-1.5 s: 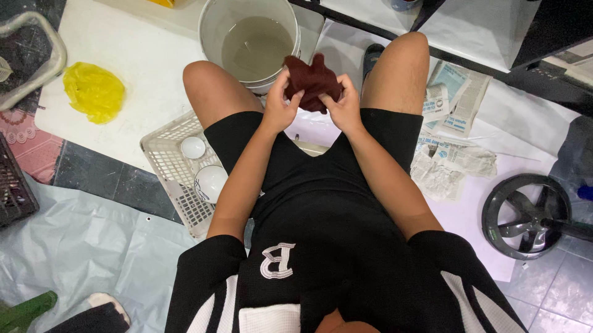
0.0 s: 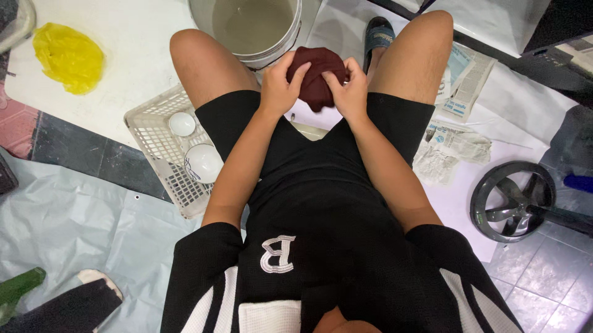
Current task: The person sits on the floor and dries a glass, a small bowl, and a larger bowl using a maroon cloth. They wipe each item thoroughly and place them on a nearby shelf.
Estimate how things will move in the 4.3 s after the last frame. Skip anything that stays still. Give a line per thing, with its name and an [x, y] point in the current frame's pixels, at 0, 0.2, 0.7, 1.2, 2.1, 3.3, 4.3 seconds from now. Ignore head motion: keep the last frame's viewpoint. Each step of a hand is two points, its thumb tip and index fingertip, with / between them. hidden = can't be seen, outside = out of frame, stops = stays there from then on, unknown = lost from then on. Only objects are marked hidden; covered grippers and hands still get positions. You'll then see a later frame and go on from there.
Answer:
maroon cloth: [316, 77] [315, 81] [318, 81] [314, 67] [322, 75] [293, 57] [316, 78]
left hand: [307, 65]/[302, 54] [308, 67]/[304, 52] [310, 63]/[303, 61] [304, 60]/[300, 47] [310, 67]/[306, 51] [271, 45]/[279, 40] [311, 71]/[305, 63]
right hand: [325, 72]/[332, 68] [327, 73]/[328, 67] [324, 73]/[334, 69] [319, 74]/[320, 56] [334, 64]/[337, 66] [330, 61]/[333, 58] [324, 73]/[332, 70]

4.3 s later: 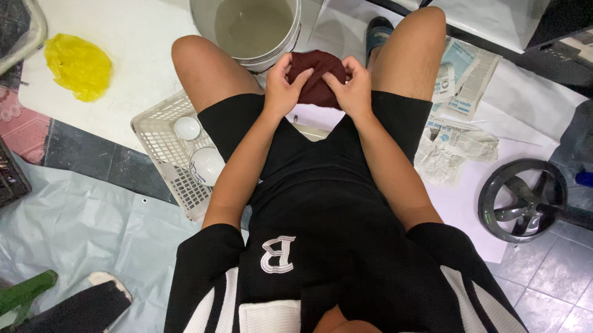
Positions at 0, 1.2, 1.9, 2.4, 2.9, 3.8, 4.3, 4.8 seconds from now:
maroon cloth: [316, 78] [317, 79] [359, 67] [379, 63] [379, 65] [372, 58] [316, 63] [202, 169]
small white shallow dish: hidden hidden [344, 46] outside outside hidden hidden hidden
left hand: [311, 70]/[305, 62] [315, 80]/[315, 68] [320, 62]/[316, 64] outside outside outside [215, 38]/[222, 35] [159, 140]/[151, 132]
right hand: [324, 72]/[332, 69] [322, 78]/[323, 65] [350, 67]/[361, 49] [387, 46]/[360, 48] [393, 57]/[370, 48] [378, 57]/[373, 43] [303, 86]/[297, 62] [213, 184]/[199, 178]

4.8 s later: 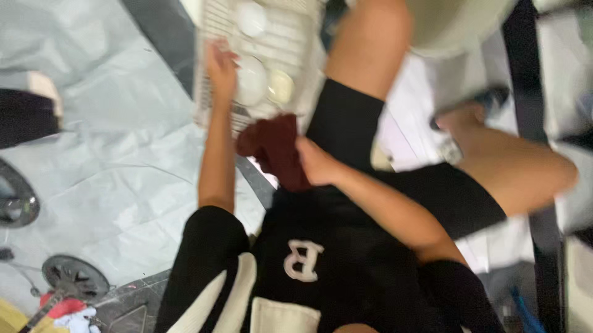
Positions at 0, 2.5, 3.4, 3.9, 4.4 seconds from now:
maroon cloth: [275, 150] [417, 159] [433, 88] [474, 122] [458, 148]
large white bowl with blue pattern: [248, 80] outside [444, 87] [430, 112] [451, 112]
left hand: [233, 48]/[231, 32] outside [407, 75]/[432, 67] [412, 89]/[434, 80] [419, 88]/[447, 96]
right hand: [276, 176]/[265, 155] [434, 155]/[428, 135] [408, 140]/[413, 117] [422, 127]/[450, 93] [414, 184]/[432, 174]

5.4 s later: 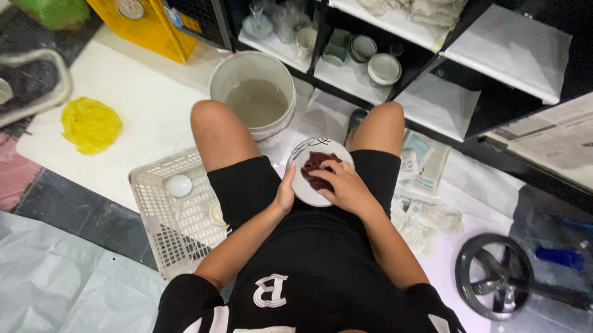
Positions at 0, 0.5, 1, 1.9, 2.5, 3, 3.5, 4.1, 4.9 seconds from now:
maroon cloth: [320, 170] [299, 172] [324, 164] [318, 152] [335, 159] [379, 145] [301, 133] [297, 143] [308, 152]
large white bowl with blue pattern: [321, 171] [316, 171] [320, 179] [316, 174] [301, 164] [285, 155] [282, 149] [274, 156] [284, 162]
left hand: [292, 164]/[305, 156] [289, 176]/[289, 157] [300, 174]/[301, 158] [290, 173]/[295, 161] [269, 168]/[286, 161] [277, 149]/[279, 142] [275, 147]/[273, 136] [268, 150]/[265, 140] [272, 152]/[269, 144]
right hand: [321, 193]/[311, 174] [295, 180]/[297, 162] [327, 175]/[324, 161] [323, 165]/[319, 148] [344, 165]/[352, 150] [414, 133]/[391, 122] [324, 137]/[313, 130] [311, 151]/[298, 142] [313, 157]/[296, 140]

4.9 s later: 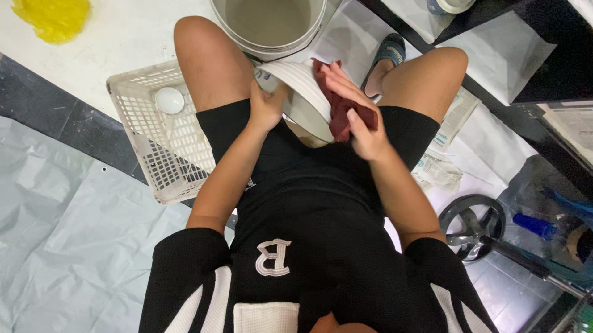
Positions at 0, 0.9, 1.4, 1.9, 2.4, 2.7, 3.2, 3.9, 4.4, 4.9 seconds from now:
maroon cloth: [341, 104] [329, 99] [345, 118] [358, 76] [360, 85] [353, 94] [354, 73] [365, 91] [373, 82] [328, 71]
large white bowl with blue pattern: [298, 97] [298, 94] [297, 83] [317, 90] [309, 86] [305, 89] [312, 98] [314, 96] [313, 79] [326, 88]
left hand: [286, 82]/[283, 71] [285, 83]/[290, 65] [286, 79]/[287, 72] [304, 101]/[302, 66] [287, 91]/[292, 80] [286, 93]/[289, 82] [307, 90]/[297, 63] [313, 108]/[308, 73] [280, 100]/[295, 83] [298, 88]/[300, 67]
right hand: [347, 113]/[328, 82] [345, 106]/[322, 92] [313, 111]/[342, 86] [362, 96]/[344, 77] [341, 89]/[349, 71] [325, 97]/[342, 81] [341, 96]/[332, 87] [338, 89]/[355, 77] [365, 80]/[369, 72] [319, 91]/[321, 65]

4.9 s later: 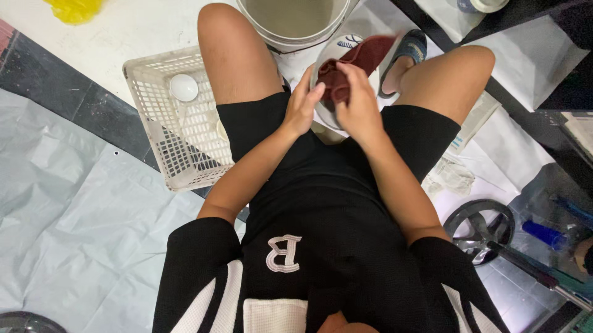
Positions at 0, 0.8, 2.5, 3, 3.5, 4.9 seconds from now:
maroon cloth: [350, 68] [330, 62] hidden [501, 68] [283, 83] [216, 129]
large white bowl with blue pattern: [343, 83] [349, 78] hidden [538, 39] stops
small cream bowl: [222, 130] [222, 130] [222, 130] [222, 130] [222, 130] [210, 116]
left hand: [318, 84]/[320, 63] [307, 79]/[319, 58] [425, 153]/[440, 144] [410, 113]/[422, 96] [254, 88]/[241, 80] [196, 107]/[188, 110]
right hand: [340, 89]/[344, 62] [328, 100]/[319, 49] unknown

